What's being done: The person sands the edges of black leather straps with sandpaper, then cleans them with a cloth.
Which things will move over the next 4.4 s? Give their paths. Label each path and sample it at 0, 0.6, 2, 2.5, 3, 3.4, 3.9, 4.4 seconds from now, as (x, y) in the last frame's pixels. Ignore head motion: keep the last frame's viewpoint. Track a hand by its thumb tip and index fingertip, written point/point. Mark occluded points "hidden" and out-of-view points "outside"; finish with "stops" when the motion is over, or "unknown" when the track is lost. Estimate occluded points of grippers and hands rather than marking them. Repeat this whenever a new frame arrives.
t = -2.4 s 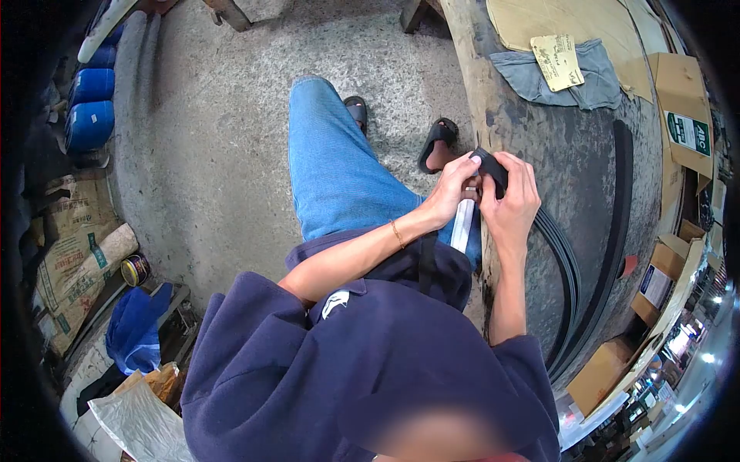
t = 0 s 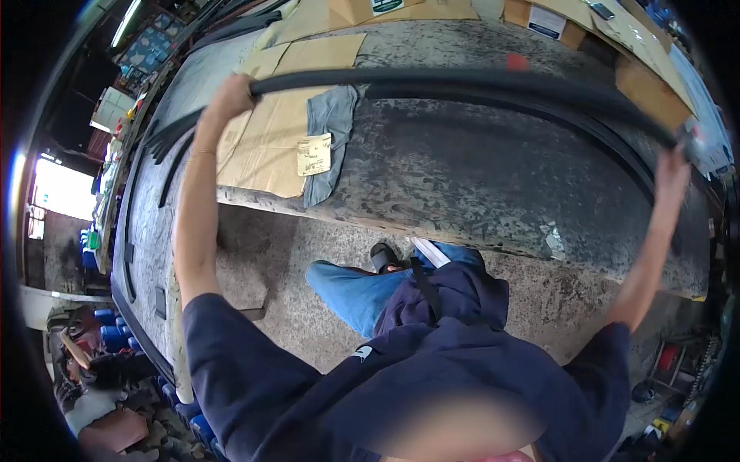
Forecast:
bundle of black leather straps: (462, 79) (424, 141) (398, 137) (375, 134) (363, 132) (367, 127) (387, 127) (402, 135)
grey cloth: (331, 127) (331, 127) (331, 127) (331, 127) (331, 127) (328, 122) (330, 117) (297, 50)
yellow-backed red sandpaper: (313, 155) (313, 155) (313, 155) (313, 155) (313, 155) (331, 159) (309, 147) (396, 35)
left hand: (253, 96)/(254, 92) (307, 143)/(308, 119) (359, 140)/(346, 122) (274, 164)/(254, 149) (266, 151)/(262, 140) (328, 180)/(314, 178) (291, 151)/(291, 146) (370, 26)/(367, 28)
right hand: (671, 142)/(674, 134) (584, 222)/(591, 211) (518, 197)/(527, 170) (514, 178)/(522, 157) (532, 186)/(538, 175) (491, 172)/(497, 153) stops

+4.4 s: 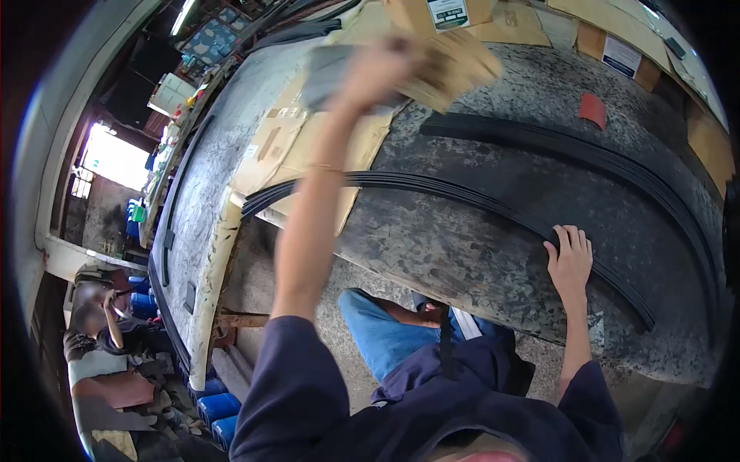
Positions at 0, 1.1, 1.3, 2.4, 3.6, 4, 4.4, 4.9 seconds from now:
bundle of black leather straps: (453, 191) (423, 181) (416, 183) (433, 194) (427, 189) stops
grey cloth: (333, 79) (484, 205) (514, 231) (492, 260) (503, 262) stops
yellow-backed red sandpaper: (451, 69) (533, 250) (545, 280) (527, 303) (521, 310) (538, 312) (543, 311) (561, 309)
left hand: (418, 56)/(415, 58) (516, 257)/(521, 229) (481, 219)/(477, 193) (465, 223)/(463, 192) (417, 204)/(404, 179) (371, 196)/(360, 177) (401, 197)/(383, 176) (383, 197)/(366, 179)
right hand: (549, 243)/(557, 228) (565, 233)/(578, 211) (558, 247)/(558, 239) (525, 270)/(499, 253) (522, 311)/(548, 284) (537, 320)/(564, 283) (541, 320)/(563, 288) (567, 320)/(582, 302)

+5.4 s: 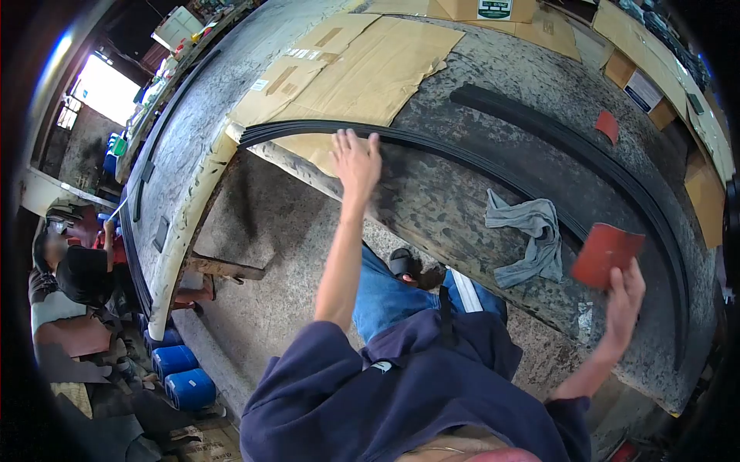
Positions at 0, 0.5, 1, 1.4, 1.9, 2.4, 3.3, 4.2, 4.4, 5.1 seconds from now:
bundle of black leather straps: (451, 151) (455, 150) (459, 156) (449, 152) (463, 161) (442, 150) (446, 152) (453, 151) (458, 153) (463, 155)
yellow-backed red sandpaper: (607, 256) (434, 129) (426, 141) (414, 134) (432, 147) (392, 133) (385, 129) (404, 133) (411, 139) (371, 187)
left hand: (373, 135)/(349, 128) (428, 148)/(435, 120) (427, 157)/(435, 138) (421, 152)/(425, 132) (436, 161)/(443, 143) (396, 150)/(402, 134) (388, 146)/(395, 131) (418, 149)/(418, 132) (414, 156)/(420, 138) (536, 264)/(542, 250)
right hand: (616, 265)/(615, 248) (502, 178)/(514, 159) (498, 185)/(507, 172) (499, 185)/(508, 172) (499, 185)/(507, 172) (499, 187)/(507, 173) (498, 186)/(508, 174) (500, 184)/(502, 164) (501, 184)/(503, 165) (565, 181)/(563, 170)

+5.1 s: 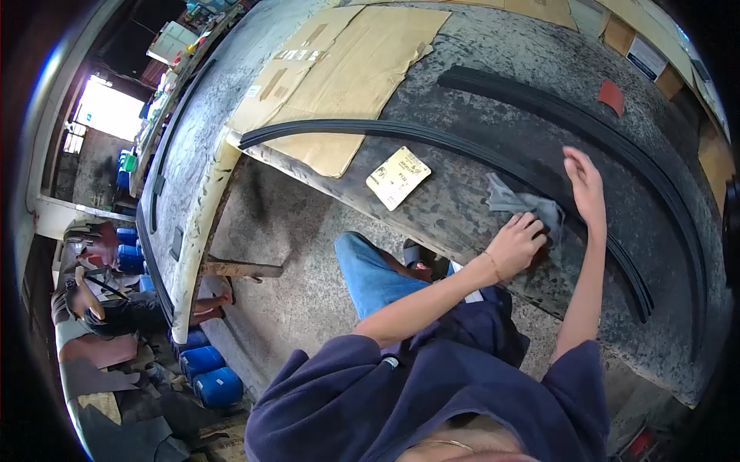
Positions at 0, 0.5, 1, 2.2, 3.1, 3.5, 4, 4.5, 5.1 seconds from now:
bundle of black leather straps: (453, 142) (451, 142) (450, 141) (423, 135) (412, 136) (421, 136) (462, 136) (472, 139) (470, 142)
grey cloth: (532, 211) (505, 163) (380, 118) (419, 186) stops
yellow-backed red sandpaper: (398, 178) (398, 178) (398, 178) (398, 178) (398, 178) (398, 178) (398, 178) (398, 178) (360, 183)
left hand: (537, 252)/(544, 237) (498, 166)/(508, 147) (376, 120)/(375, 112) (365, 129)/(356, 110) (252, 134)/(241, 134) (256, 145)/(256, 132) (308, 137)/(300, 116) (302, 137)/(289, 124) (365, 208)/(366, 166)

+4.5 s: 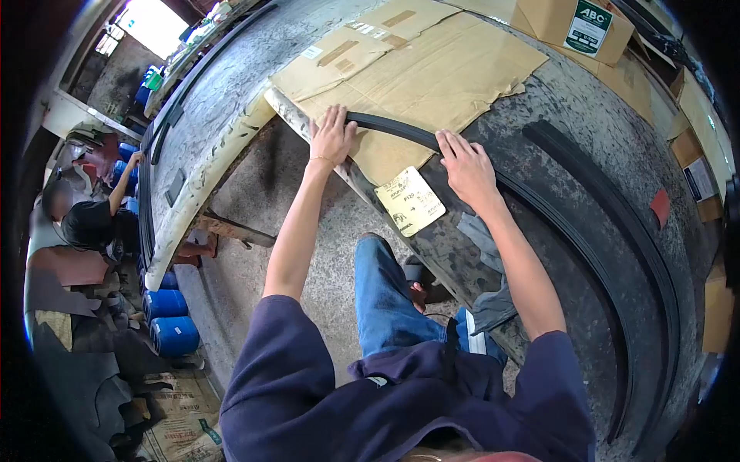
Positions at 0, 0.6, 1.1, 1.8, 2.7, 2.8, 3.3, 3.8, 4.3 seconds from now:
yellow-backed red sandpaper: (409, 201) (411, 211) (360, 120) (324, 118) (329, 118) (348, 120) (339, 118) (343, 118) (355, 118)
left hand: (358, 127)/(347, 106) (408, 237)/(425, 192) (355, 133)/(366, 102) (337, 126)/(335, 109) (341, 124)/(341, 109) (357, 133)/(359, 115) (357, 128)/(349, 109) (357, 132)/(355, 112) (361, 125)/(362, 109)
right hand: (441, 160)/(442, 132) (420, 144)/(430, 120) (392, 130)/(394, 126) (389, 135)/(397, 126) (387, 132)/(398, 127) (386, 126)/(397, 122) (387, 135)/(396, 129) (386, 134)/(396, 128) (401, 139)/(409, 130)

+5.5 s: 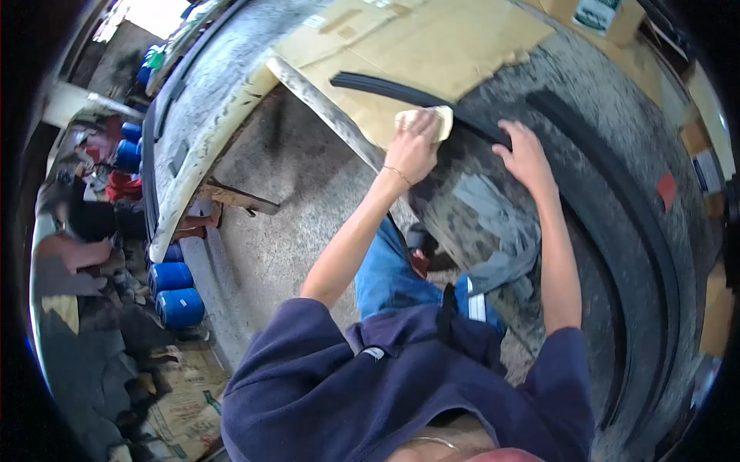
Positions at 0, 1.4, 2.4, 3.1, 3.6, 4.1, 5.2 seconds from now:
bundle of black leather straps: (557, 199) (560, 190) (567, 195) (583, 216) (566, 195) (580, 215) (612, 264)
grey cloth: (503, 237) (415, 129) (498, 246) stops
yellow-backed red sandpaper: (425, 122) (425, 141) stops
left hand: (438, 147)/(434, 117) (418, 127)/(421, 122) (487, 164)/(483, 126) (561, 230)/(572, 196) (481, 133)/(454, 99) (476, 129)/(448, 98) (577, 230)/(588, 204)
right hand: (498, 148)/(503, 124) (503, 151)/(505, 131) (565, 221)/(576, 194) (593, 277)/(616, 263) (590, 269)/(613, 255) (590, 271)/(614, 259) (616, 343)/(634, 351)

